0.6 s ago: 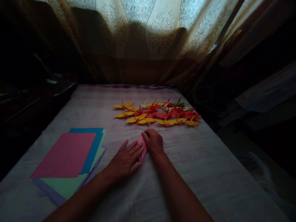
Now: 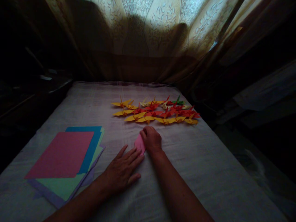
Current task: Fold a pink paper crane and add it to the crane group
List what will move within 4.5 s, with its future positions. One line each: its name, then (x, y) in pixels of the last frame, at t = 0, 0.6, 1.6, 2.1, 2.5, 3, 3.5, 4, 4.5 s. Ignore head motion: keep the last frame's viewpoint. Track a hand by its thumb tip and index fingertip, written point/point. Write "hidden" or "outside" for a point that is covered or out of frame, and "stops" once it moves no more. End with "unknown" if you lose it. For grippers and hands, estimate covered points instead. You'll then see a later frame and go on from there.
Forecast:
partly folded pink paper crane: (140, 145) (140, 143) (141, 142) (138, 144) (130, 156) (135, 155) stops
left hand: (140, 175)/(145, 156) (140, 177)/(145, 158) (139, 176)/(144, 157) (134, 142)/(136, 130) (123, 162)/(124, 148) (132, 171)/(133, 153) (131, 170)/(134, 154) (133, 172)/(137, 157) (128, 172)/(134, 157)
right hand: (143, 131)/(142, 131) (150, 138)/(144, 134) (153, 134)/(146, 129) (144, 148)/(144, 145) (138, 155)/(133, 151) (137, 160)/(135, 148) (141, 170)/(143, 153) (146, 170)/(150, 152) (142, 180)/(143, 159)

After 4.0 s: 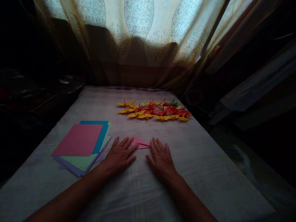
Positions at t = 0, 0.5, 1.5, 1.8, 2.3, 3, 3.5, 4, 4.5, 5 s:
left hand: (135, 156)/(138, 146) (131, 156)/(135, 145) (140, 151)/(141, 141) (130, 151)/(133, 140) (131, 145)/(131, 144) (131, 144)/(134, 144) (135, 144)/(134, 146) stops
right hand: (146, 154)/(149, 141) (142, 161)/(143, 147) (141, 162)/(143, 146) (142, 162)/(143, 146) (146, 155)/(143, 146) (140, 144)/(138, 143) (140, 143)/(139, 144) (141, 141)/(141, 143) stops

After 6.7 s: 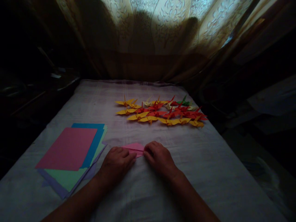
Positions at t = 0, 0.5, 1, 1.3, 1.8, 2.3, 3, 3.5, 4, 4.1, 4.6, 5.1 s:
left hand: (134, 158)/(135, 155) (137, 163)/(137, 150) (127, 152)/(136, 149) (133, 155)/(135, 153) (133, 153)/(134, 153) (132, 150)/(132, 151) (133, 152)/(133, 152) (133, 151)/(133, 152) (132, 150)/(131, 152) (132, 150)/(131, 151) (132, 150)/(131, 149) (128, 149)/(132, 145)
right hand: (146, 151)/(146, 152) (143, 158)/(141, 163) (144, 154)/(140, 147) (142, 154)/(140, 150) (140, 153)/(138, 153) (142, 150)/(141, 152) (138, 153)/(136, 152) (140, 150)/(140, 153) (141, 149)/(142, 153) (141, 148)/(142, 153) (137, 149)/(141, 149) (146, 150)/(142, 147)

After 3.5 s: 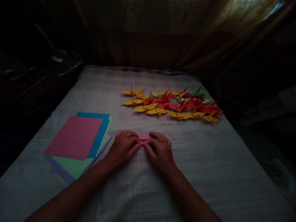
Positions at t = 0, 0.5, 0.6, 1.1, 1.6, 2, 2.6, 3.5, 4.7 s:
left hand: (139, 144)/(139, 145) (138, 143)/(137, 145) (138, 143)/(137, 144) (138, 143)/(137, 142) (134, 141)/(138, 137) (136, 145)/(141, 143) (134, 143)/(140, 143) (139, 143)/(141, 142) (140, 157)/(146, 147)
right hand: (146, 143)/(147, 147) (148, 142)/(149, 147) (148, 142)/(149, 147) (144, 143)/(148, 143) (152, 144)/(149, 140) (151, 144)/(145, 137) (151, 143)/(145, 137) (149, 141)/(148, 144) (151, 143)/(147, 139)

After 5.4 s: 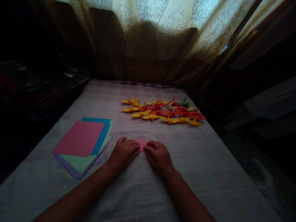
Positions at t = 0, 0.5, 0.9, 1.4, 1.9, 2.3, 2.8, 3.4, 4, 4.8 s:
left hand: (138, 151)/(140, 150) (139, 150)/(139, 151) (139, 148)/(139, 149) (137, 147)/(139, 147) (136, 146)/(137, 147) (137, 146)/(136, 146) (135, 146)/(136, 147) (132, 147)/(138, 147) (138, 153)/(140, 148) (135, 152)/(143, 145)
right hand: (147, 151)/(143, 149) (142, 151)/(142, 150) (144, 147)/(144, 150) (145, 145)/(146, 149) (146, 145)/(146, 147) (142, 145)/(145, 146) (149, 147)/(147, 148) (148, 146)/(146, 148) (148, 146)/(148, 149) (152, 147)/(145, 139)

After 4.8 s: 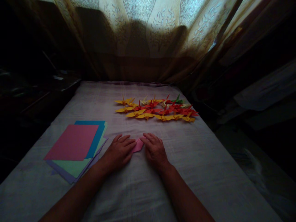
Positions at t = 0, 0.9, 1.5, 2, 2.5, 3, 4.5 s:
left hand: (130, 152)/(138, 145) (135, 148)/(135, 148) (134, 146)/(132, 145) (132, 146)/(134, 141) (132, 146)/(135, 145) (130, 146)/(136, 143) (134, 144)/(133, 146)
right hand: (147, 145)/(140, 138) (139, 149)/(138, 148) (139, 145)/(139, 146) (140, 145)/(139, 144) (141, 144)/(140, 145) (142, 144)/(139, 144) (140, 142)/(139, 143)

